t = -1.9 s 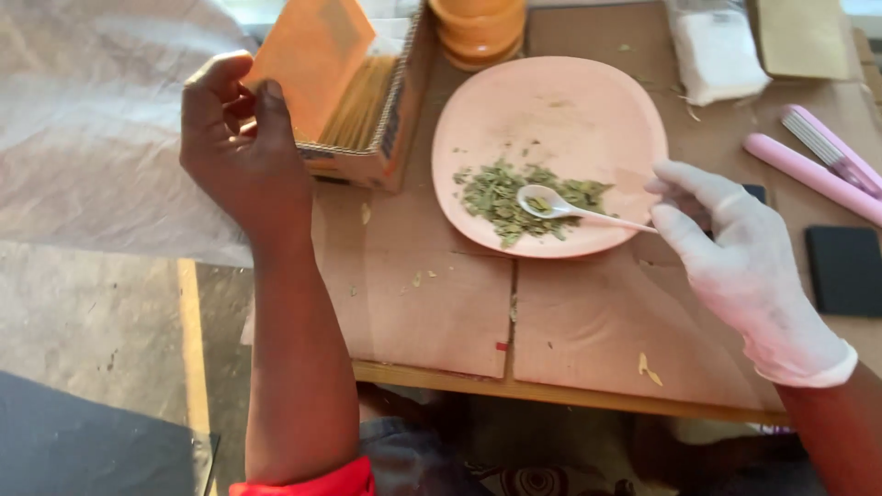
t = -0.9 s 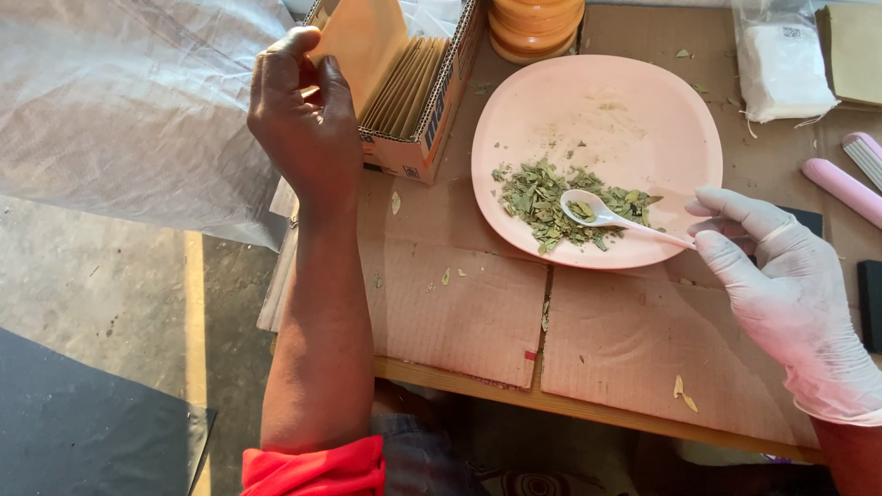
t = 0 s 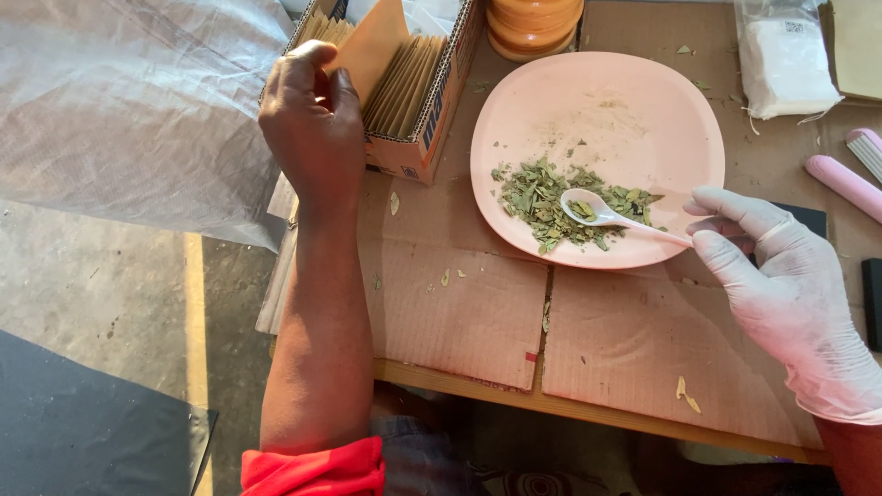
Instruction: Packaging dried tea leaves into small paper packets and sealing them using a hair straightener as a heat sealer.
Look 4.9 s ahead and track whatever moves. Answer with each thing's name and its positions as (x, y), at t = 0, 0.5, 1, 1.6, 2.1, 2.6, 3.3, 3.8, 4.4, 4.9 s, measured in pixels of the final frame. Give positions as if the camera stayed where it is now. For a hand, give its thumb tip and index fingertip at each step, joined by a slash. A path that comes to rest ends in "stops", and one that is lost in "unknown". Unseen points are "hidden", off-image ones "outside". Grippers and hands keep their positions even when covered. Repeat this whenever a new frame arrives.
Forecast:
brown paper envelope: (371, 51) (386, 52) (399, 41) (393, 49) hidden hidden hidden hidden hidden hidden
left hand: (334, 73)/(336, 53) (350, 96)/(349, 90) (379, 53)/(384, 28) (371, 67)/(380, 71) (354, 97)/(374, 89) (362, 97)/(369, 99) (380, 77)/(394, 87) (424, 69)/(410, 41) (447, 108)/(401, 43) (449, 108)/(401, 45)
right hand: (702, 238)/(692, 196) (705, 234)/(694, 199) (723, 227)/(716, 187) (723, 225)/(714, 185) (721, 220)/(710, 187) (720, 220)/(711, 186) (726, 220)/(714, 184) (731, 219)/(721, 182) (732, 218)/(721, 182) (739, 218)/(725, 181)

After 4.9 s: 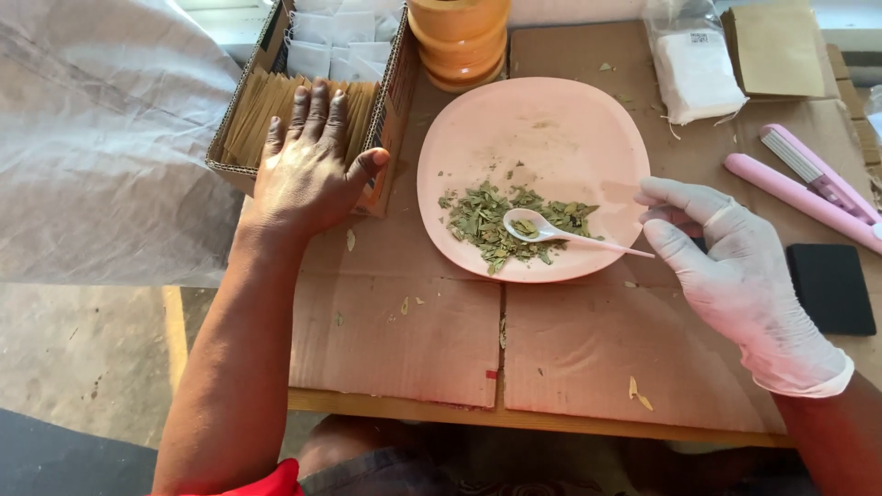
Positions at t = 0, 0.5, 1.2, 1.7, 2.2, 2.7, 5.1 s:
left hand: (383, 148)/(334, 93) (386, 148)/(338, 94) (388, 149)/(343, 94) (389, 152)/(344, 96) (388, 151)/(342, 97) (382, 133)/(338, 82) (375, 23)/(360, 17)
right hand: (654, 224)/(640, 190) (654, 223)/(643, 187) (656, 223)/(642, 187) (655, 224)/(642, 188) (653, 225)/(639, 190) (657, 224)/(644, 188) (577, 241)/(574, 190)

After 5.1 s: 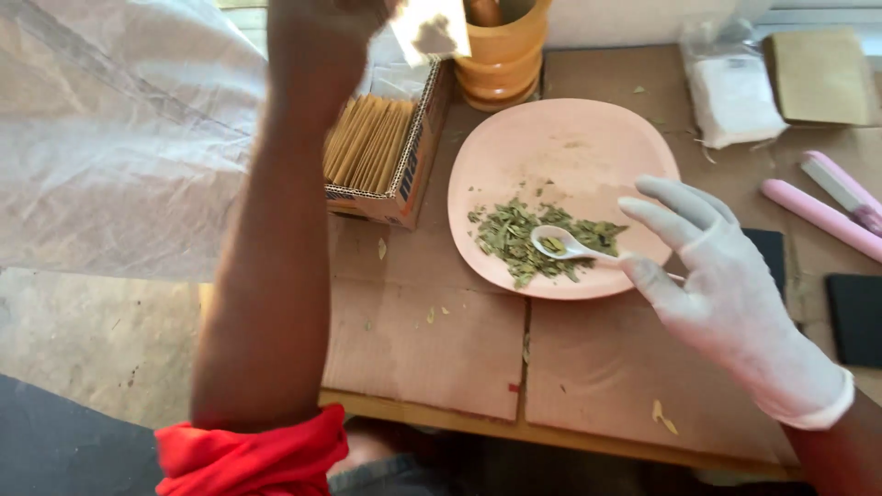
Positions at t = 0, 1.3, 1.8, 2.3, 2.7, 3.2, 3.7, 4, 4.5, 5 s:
white filled tea bag with string: (431, 30) (615, 293) (614, 320) (622, 329) stops
left hand: (413, 17)/(398, 10) (596, 275)/(598, 253) (604, 304)/(604, 276) (623, 323)/(621, 293) (606, 314)/(610, 282) (593, 329)/(606, 280) (591, 329)/(611, 285) (597, 332)/(618, 292) (598, 329)/(615, 295) (596, 329)/(615, 298)
right hand: (626, 263)/(625, 206) (639, 279)/(624, 249) (645, 311)/(636, 268) (636, 327)/(631, 291) (651, 314)/(648, 283) (636, 329)/(633, 286) (651, 329)/(640, 288) (643, 333)/(634, 292) (646, 334)/(639, 287) (653, 324)/(643, 278)

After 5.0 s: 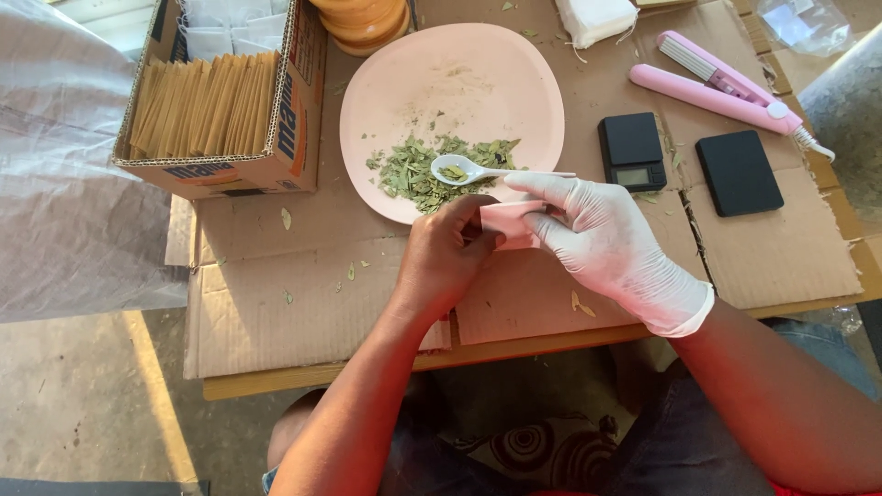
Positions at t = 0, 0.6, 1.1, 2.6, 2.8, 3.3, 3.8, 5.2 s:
left hand: (491, 238)/(499, 206) (496, 234)/(495, 204) (488, 226)/(489, 200) (487, 224)/(487, 196) (490, 223)/(489, 195) (488, 223)/(488, 193) (492, 227)/(488, 199) (483, 221)/(486, 202)
right hand: (524, 213)/(505, 174) (525, 214)/(505, 176) (525, 216)/(505, 176) (520, 213)/(498, 174) (521, 214)/(500, 175) (519, 211)/(498, 172) (522, 210)/(501, 175) (571, 191)/(543, 158)

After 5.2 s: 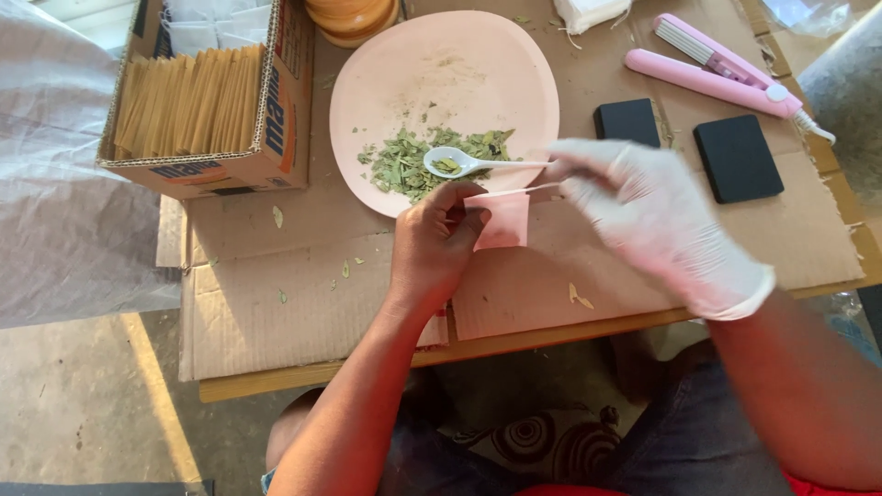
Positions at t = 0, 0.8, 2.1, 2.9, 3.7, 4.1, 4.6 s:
white filled tea bag with string: (499, 220) (503, 220) (501, 220) (497, 217) (498, 219) (499, 219) (523, 214)
left hand: (481, 215)/(483, 196) (483, 213)/(486, 191) (481, 214)/(486, 195) (479, 211)/(480, 190) (482, 212)/(481, 192) (482, 211)/(482, 191) (515, 210)/(508, 187)
right hand: (570, 183)/(540, 150) (679, 163)/(650, 129) (665, 155)/(641, 134) (529, 251)/(513, 227) (528, 249)/(515, 225) (528, 249)/(517, 229) (543, 218)/(549, 187)

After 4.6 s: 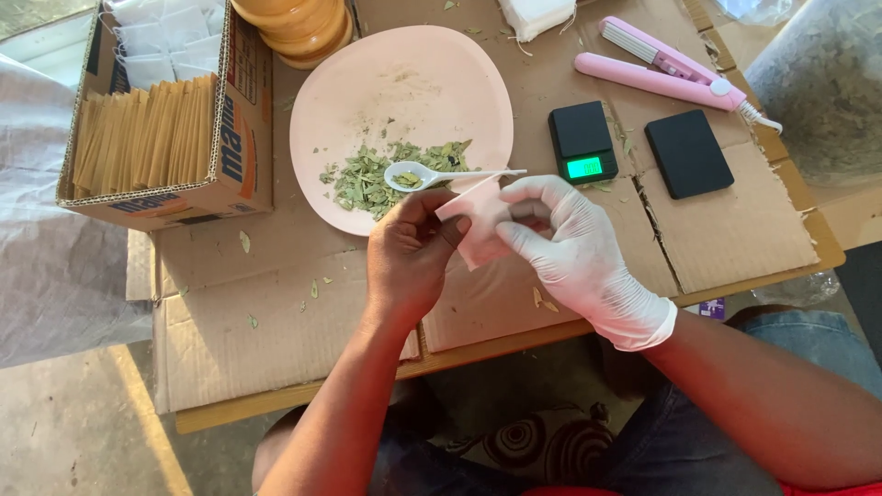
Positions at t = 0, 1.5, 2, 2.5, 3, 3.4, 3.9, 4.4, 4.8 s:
white filled tea bag with string: (478, 223) (573, 122) (575, 122) (575, 122) (575, 122) (575, 122) (575, 122) (572, 123) (565, 114)
left hand: (470, 220)/(462, 198) (461, 222)/(454, 201) (456, 215)/(448, 197) (453, 216)/(446, 198) (456, 218)/(448, 199) (451, 215)/(444, 197) (438, 209)/(430, 190) (435, 208)/(428, 190) (429, 208)/(421, 190)
right hand: (497, 226)/(500, 195) (610, 116)/(602, 103) (659, 93)/(643, 78) (656, 91)/(639, 74) (656, 90)/(640, 74) (646, 85)/(608, 70) (600, 67)/(580, 73) (580, 99)/(580, 73) (584, 90)/(566, 56)

